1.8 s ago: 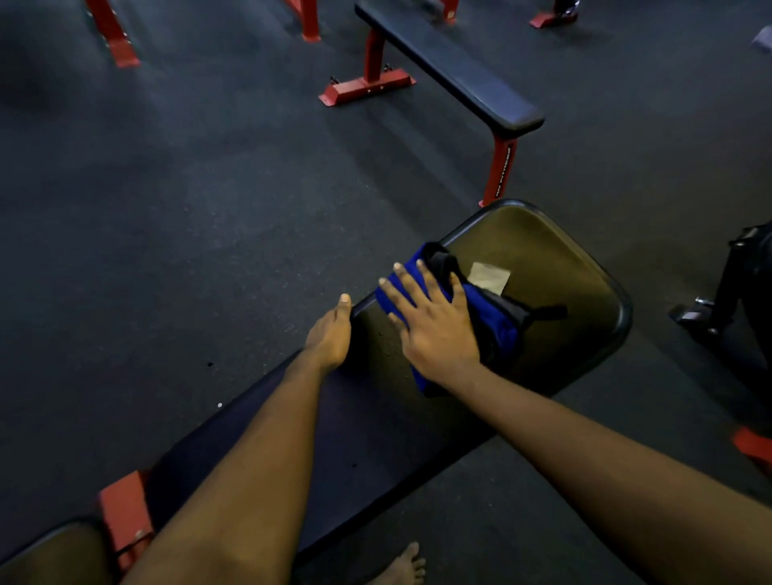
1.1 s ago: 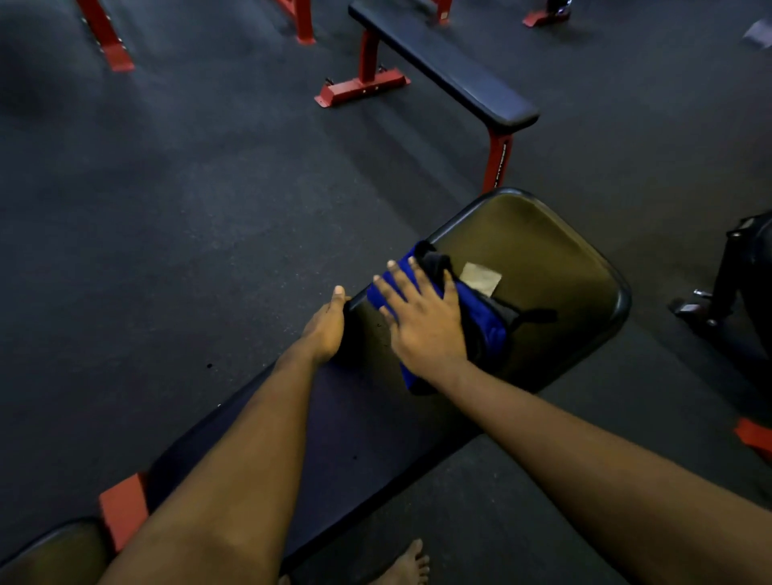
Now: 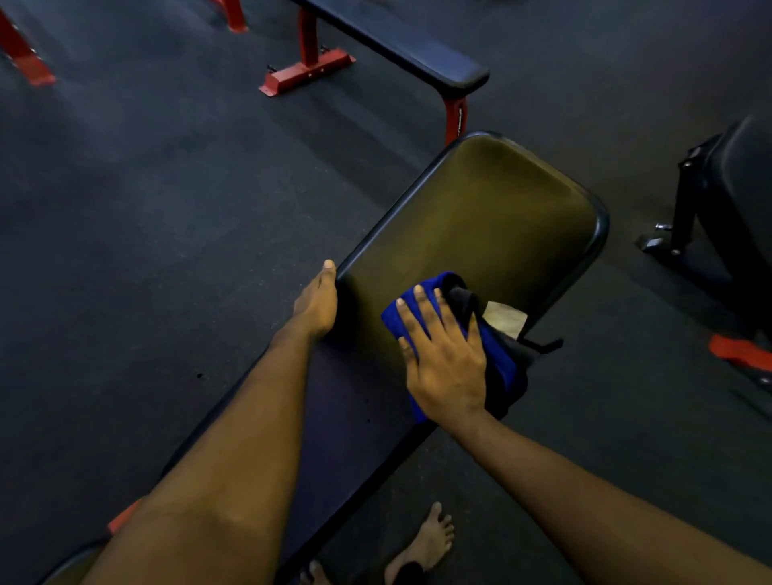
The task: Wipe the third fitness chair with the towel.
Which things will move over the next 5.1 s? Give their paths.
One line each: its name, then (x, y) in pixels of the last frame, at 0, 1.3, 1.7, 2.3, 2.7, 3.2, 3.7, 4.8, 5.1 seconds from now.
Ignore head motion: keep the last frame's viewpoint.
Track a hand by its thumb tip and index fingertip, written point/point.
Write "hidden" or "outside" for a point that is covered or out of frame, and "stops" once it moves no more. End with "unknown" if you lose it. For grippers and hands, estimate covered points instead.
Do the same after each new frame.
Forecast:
blue and grey towel: (461, 347) (415, 337) (408, 335) (375, 301) (424, 380) (379, 340) (354, 328) (347, 339) (384, 399)
left hand: (327, 262)/(326, 272) (275, 325)/(283, 324) (276, 325)/(283, 326) (276, 329)/(279, 328) (275, 329)/(283, 329) (269, 329)/(283, 329) (240, 368)/(249, 366) stops
right hand: (410, 340)/(411, 302) (355, 337)/(351, 299) (357, 348)/(334, 313) (309, 314)/(307, 281) (371, 386)/(359, 346) (325, 355)/(313, 318) (295, 345)/(287, 311) (286, 354)/(275, 320) (330, 419)/(311, 380)

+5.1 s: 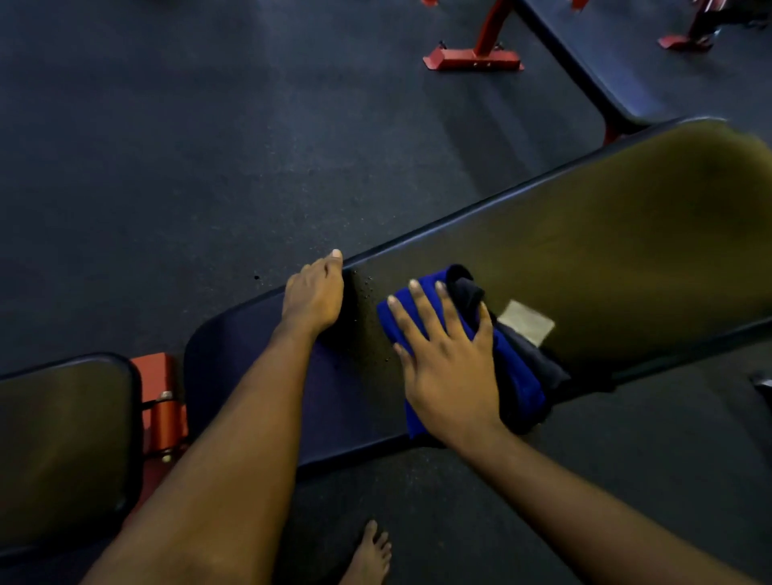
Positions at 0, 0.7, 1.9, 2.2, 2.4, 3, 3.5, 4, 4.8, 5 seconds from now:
blue and grey towel: (470, 356) (431, 328) (397, 342) (371, 305) (380, 394) (346, 320) (342, 363) (335, 334) (305, 329) (278, 337)
left hand: (332, 253)/(334, 264) (298, 273)/(301, 276) (275, 280)/(281, 280) (238, 302)/(242, 297) (235, 305)/(241, 296) (237, 305)/(241, 295) (233, 306)/(242, 295) (215, 314)/(222, 306) (117, 370)/(121, 353) (105, 370)/(111, 350)
right hand: (402, 347)/(401, 298) (367, 316)/(369, 273) (333, 327)/(337, 286) (309, 296)/(314, 257) (319, 386)/(326, 336) (286, 306)/(290, 269) (280, 350)/(284, 312) (272, 331)/(275, 282) (238, 315)/(248, 288) (208, 330)/(223, 303)

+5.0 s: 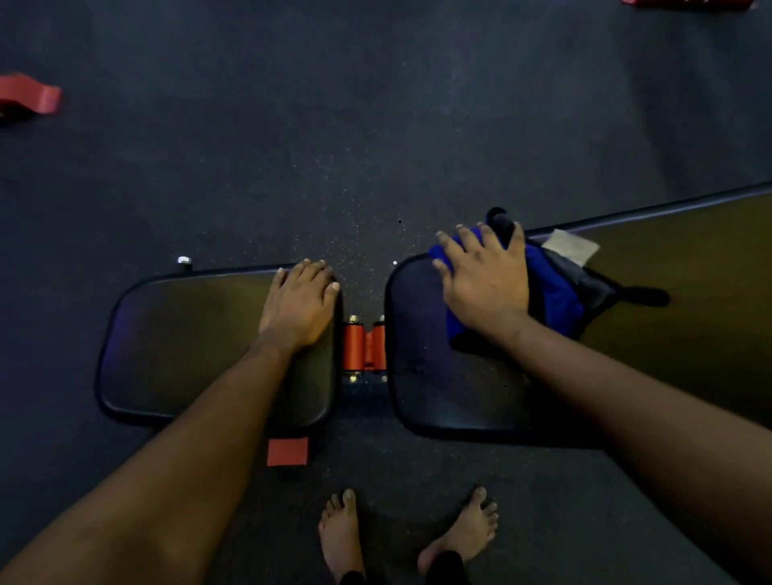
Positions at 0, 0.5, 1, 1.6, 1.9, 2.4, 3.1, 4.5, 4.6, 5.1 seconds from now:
blue and grey towel: (513, 286) (478, 301) (468, 309) (484, 359) (492, 374) (530, 400) (433, 344) (447, 348) (441, 374) (553, 321)
left hand: (331, 282)/(329, 264) (328, 285)/(329, 261) (331, 286)/(330, 262) (339, 293)/(333, 281) (333, 300)/(336, 273) (335, 299)/(337, 273) (348, 278)/(337, 279) (352, 275)/(355, 268) (364, 269)/(365, 263) (398, 249)/(419, 252)
right hand: (441, 263)/(450, 238) (408, 298)/(400, 273) (404, 306)/(397, 281) (426, 323)/(430, 301) (442, 321)/(466, 289) (507, 357)/(542, 328) (386, 309)/(388, 270) (394, 302)/(416, 277) (394, 341)/(414, 314) (505, 254)/(532, 236)

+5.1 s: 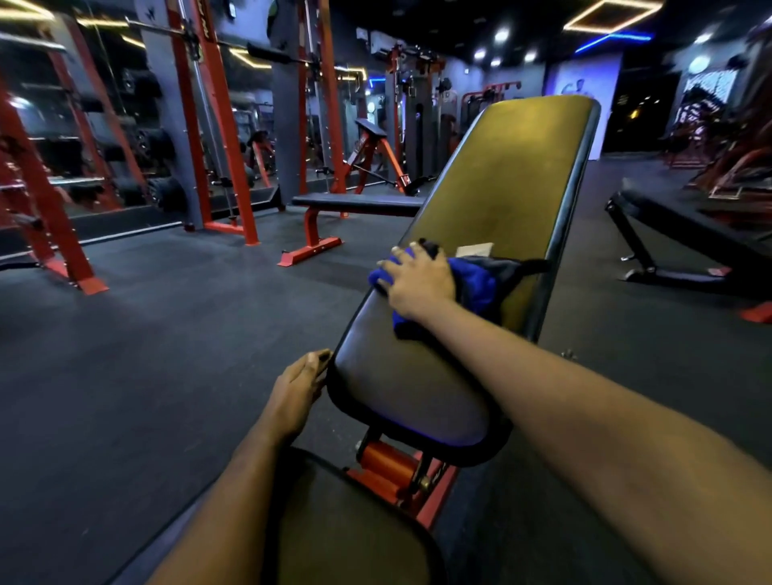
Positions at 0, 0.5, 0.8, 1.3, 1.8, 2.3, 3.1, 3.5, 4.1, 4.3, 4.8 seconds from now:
blue and grey towel: (446, 287) (490, 386) (524, 302) (424, 364) (490, 392) (497, 371) (501, 349) (487, 407) (499, 375) (511, 355) (520, 338)
left hand: (314, 354)/(330, 352) (324, 355)/(334, 348) (319, 354)/(335, 347) (320, 358)/(333, 349) (325, 360)/(329, 348) (329, 363)/(329, 348) (333, 365)/(331, 345) (336, 365)/(332, 345) (342, 354)/(341, 363) (368, 308)/(368, 315) (393, 254)/(383, 267)
right hand: (383, 281)/(383, 268) (440, 380)/(435, 341) (461, 270)/(469, 251) (361, 355)/(355, 320) (460, 353)/(496, 316) (497, 314)/(545, 292) (497, 302)/(549, 280) (499, 354)/(547, 341) (494, 326)/(547, 302) (520, 298)/(564, 285) (496, 289)/(512, 253)

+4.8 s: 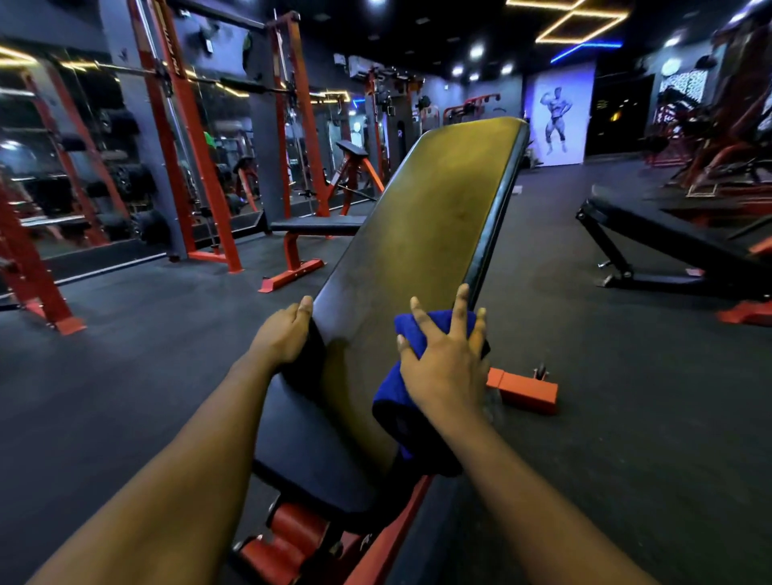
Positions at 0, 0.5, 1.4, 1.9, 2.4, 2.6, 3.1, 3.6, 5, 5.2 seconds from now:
blue and grey towel: (428, 384) (436, 351) (449, 308) (462, 266) (470, 230) (466, 232) (486, 208) (489, 193) (503, 152) (508, 143)
left hand: (306, 298)/(305, 310) (312, 297)/(306, 304) (339, 247)/(332, 256) (366, 213)/(356, 227) (373, 190)/(372, 206) (375, 190)/(374, 204) (377, 188)/(372, 210) (398, 153)/(392, 174) (404, 136)/(403, 172) (403, 136)/(403, 168)
right hand: (402, 333)/(419, 293) (434, 302)/(482, 297) (447, 265)/(489, 270) (464, 223)/(511, 221) (457, 196)/(500, 173) (447, 203)/(481, 177) (484, 167)/(517, 179) (485, 166)/(523, 154) (498, 123)/(530, 109) (500, 114)/(527, 105)

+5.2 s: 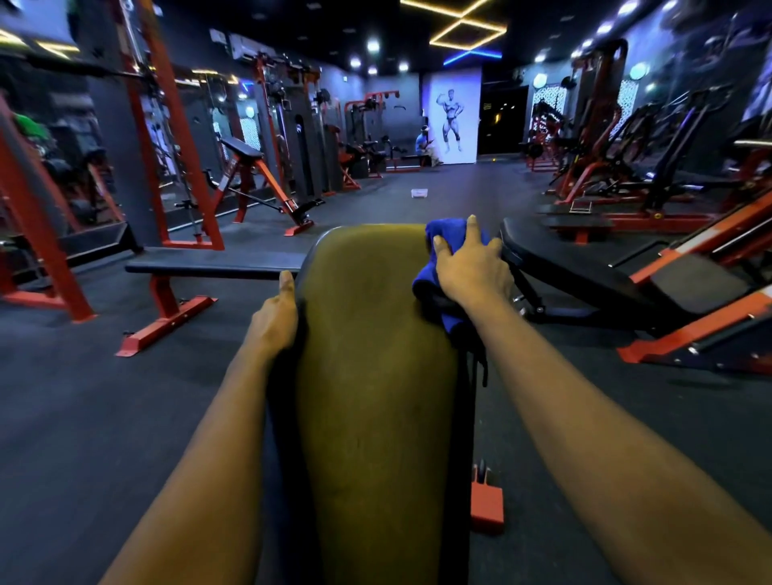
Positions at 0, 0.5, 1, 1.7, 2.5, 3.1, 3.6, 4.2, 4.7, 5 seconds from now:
blue and grey towel: (452, 275) (436, 248) (429, 243) (407, 239) (400, 235) (351, 236) (330, 249) (330, 260) (324, 275) (314, 290)
left hand: (286, 268)/(292, 298) (289, 269)/(291, 298) (290, 267)/(294, 299) (283, 267)/(291, 296) (281, 267)/(286, 295) (282, 270)/(285, 298) (263, 314)/(258, 343) (247, 359)/(252, 383) (237, 384)/(243, 404) (224, 419)/(235, 433)
right hand: (440, 237)/(476, 218) (408, 218)/(428, 216) (397, 219)/(418, 214) (366, 214)/(394, 212) (352, 215)/(378, 215) (314, 231)/(326, 219) (290, 253)/(301, 243) (274, 275)/(300, 264) (260, 306)/(285, 292) (245, 334)/(276, 316)

